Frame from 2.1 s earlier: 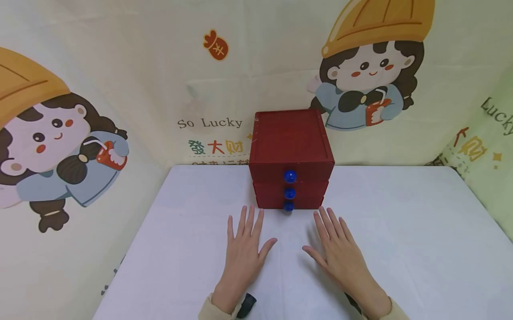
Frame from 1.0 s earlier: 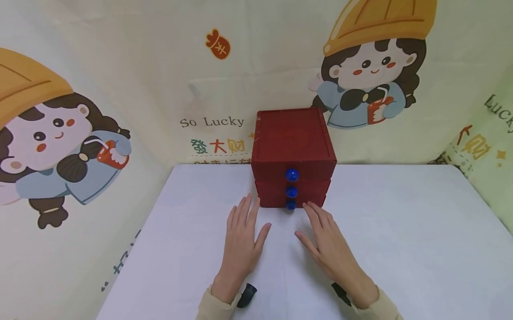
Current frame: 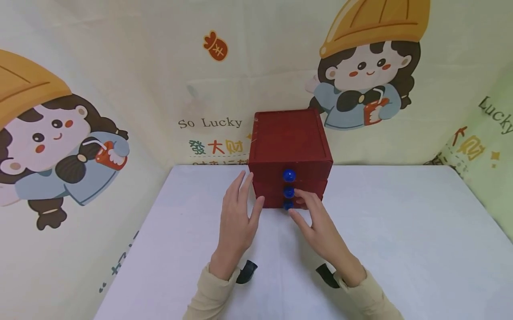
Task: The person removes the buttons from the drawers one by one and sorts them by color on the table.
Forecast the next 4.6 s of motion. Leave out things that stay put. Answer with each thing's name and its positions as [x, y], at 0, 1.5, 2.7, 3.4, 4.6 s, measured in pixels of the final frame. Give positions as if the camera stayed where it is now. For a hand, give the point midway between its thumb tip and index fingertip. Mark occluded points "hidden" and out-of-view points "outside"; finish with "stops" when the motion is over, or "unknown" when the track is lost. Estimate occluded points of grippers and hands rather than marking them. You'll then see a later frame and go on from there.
left hand: [258, 187] [252, 158] stops
right hand: [292, 204] [290, 184] [287, 180] [287, 180] [288, 191]

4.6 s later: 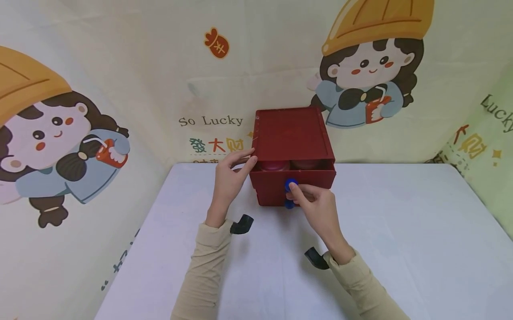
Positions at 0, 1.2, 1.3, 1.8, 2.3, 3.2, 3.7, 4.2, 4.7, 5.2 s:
red drawer with blue knob: [293, 176] [294, 184] [294, 184] [294, 187] [295, 190] [296, 194] [297, 196] stops
right hand: [289, 189] [291, 201] [291, 203] [293, 208] [294, 215] [295, 224] [296, 228] [295, 230] [296, 234] [296, 235]

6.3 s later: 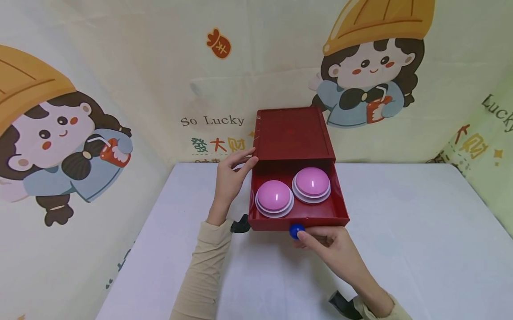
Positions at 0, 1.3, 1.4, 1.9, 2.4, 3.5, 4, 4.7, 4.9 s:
right hand: [297, 236] [324, 226] [325, 225] [330, 217] [330, 210] [321, 189] [314, 185] [307, 182] [306, 182]

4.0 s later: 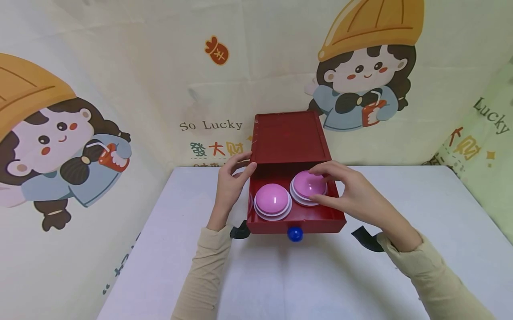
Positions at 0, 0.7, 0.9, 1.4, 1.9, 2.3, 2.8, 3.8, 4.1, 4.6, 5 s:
pink button with white base: [309, 188] [309, 188] [309, 188] [309, 188] [309, 188] [308, 188] [308, 188] [308, 184] [309, 181] [312, 178] [319, 174]
right hand: [311, 188] [304, 185] [303, 185] [301, 186] [301, 186] [300, 189] [299, 190] [299, 188] [301, 186] [304, 184] [312, 179]

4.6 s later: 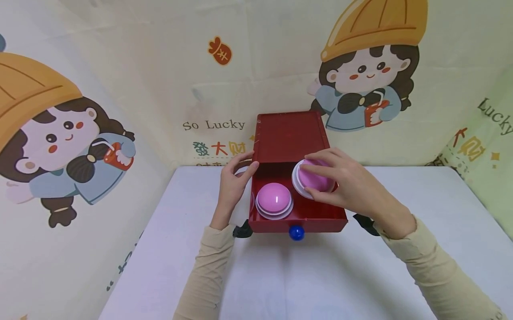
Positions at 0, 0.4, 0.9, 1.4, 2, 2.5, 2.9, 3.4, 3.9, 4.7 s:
pink button with white base: [313, 178] [320, 174] [333, 170] [344, 169] [353, 168] [357, 170] [356, 173] [354, 176] [354, 180] [346, 188]
right hand: [306, 183] [313, 179] [328, 174] [341, 171] [350, 171] [353, 172] [353, 174] [350, 177] [349, 180] [342, 190]

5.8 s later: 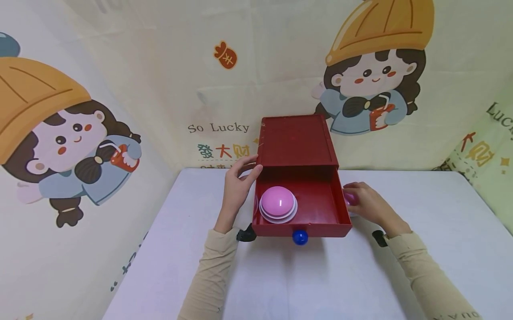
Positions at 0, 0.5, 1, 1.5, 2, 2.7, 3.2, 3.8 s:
right hand: [343, 201] [343, 202] [343, 201] [345, 197] [347, 192] [347, 185] [348, 182] [346, 179]

